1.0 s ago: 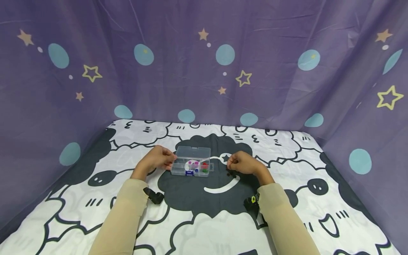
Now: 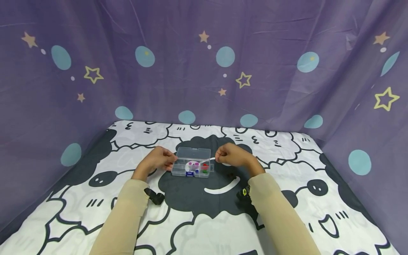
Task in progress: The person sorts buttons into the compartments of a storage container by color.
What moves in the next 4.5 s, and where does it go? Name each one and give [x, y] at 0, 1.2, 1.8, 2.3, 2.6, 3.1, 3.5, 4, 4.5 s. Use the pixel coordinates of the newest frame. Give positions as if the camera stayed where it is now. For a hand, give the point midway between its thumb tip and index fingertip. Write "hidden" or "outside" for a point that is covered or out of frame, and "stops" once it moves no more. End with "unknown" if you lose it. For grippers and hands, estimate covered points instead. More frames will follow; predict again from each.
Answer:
small black button: [216, 159] [191, 162] hidden hidden hidden hidden hidden hidden hidden
right hand: [212, 160] [188, 162] [182, 162] [194, 159] [204, 159] [220, 164] [228, 169] [232, 178] [232, 179]

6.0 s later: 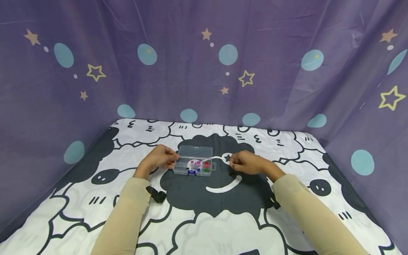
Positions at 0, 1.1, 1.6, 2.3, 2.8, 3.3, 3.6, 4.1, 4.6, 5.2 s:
small black button: [231, 168] [214, 161] [204, 161] [192, 162] [188, 167] [185, 169] hidden hidden hidden hidden
right hand: [228, 168] [210, 161] [200, 160] [189, 162] [184, 166] [183, 167] [184, 165] [191, 164] [203, 165] [219, 169]

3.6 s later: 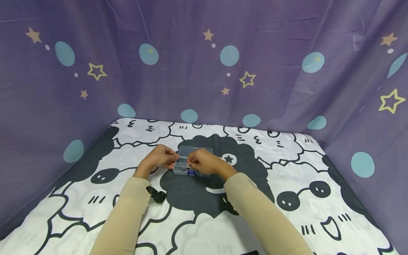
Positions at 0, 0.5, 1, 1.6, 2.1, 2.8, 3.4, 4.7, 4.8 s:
small black button: hidden hidden hidden hidden hidden [235, 174] [233, 170] [216, 161] [214, 161]
right hand: [185, 165] [191, 164] [203, 165] [219, 169] [227, 173] [231, 174] [230, 170] [212, 160] [210, 160]

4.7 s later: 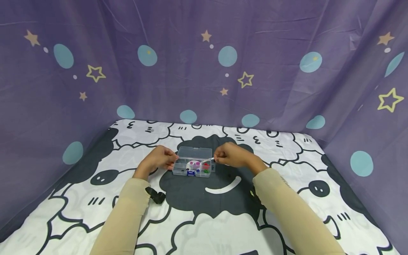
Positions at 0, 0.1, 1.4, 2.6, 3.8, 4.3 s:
small black button: [215, 161] [213, 162] [193, 164] [188, 169] hidden hidden
right hand: [211, 161] [209, 161] [189, 164] [184, 163] [213, 167] [224, 172]

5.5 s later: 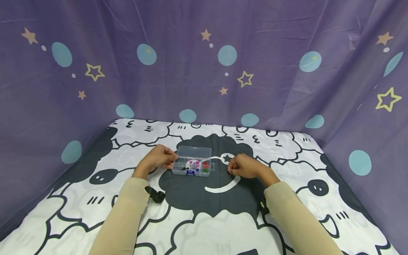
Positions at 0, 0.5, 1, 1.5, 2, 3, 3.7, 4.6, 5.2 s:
small black button: [229, 173] [226, 168] [221, 165] [215, 164] [206, 163] [189, 164] [185, 168] stops
right hand: [225, 173] [222, 168] [216, 165] [210, 162] [202, 161] [185, 164] [181, 167] [193, 163] unknown

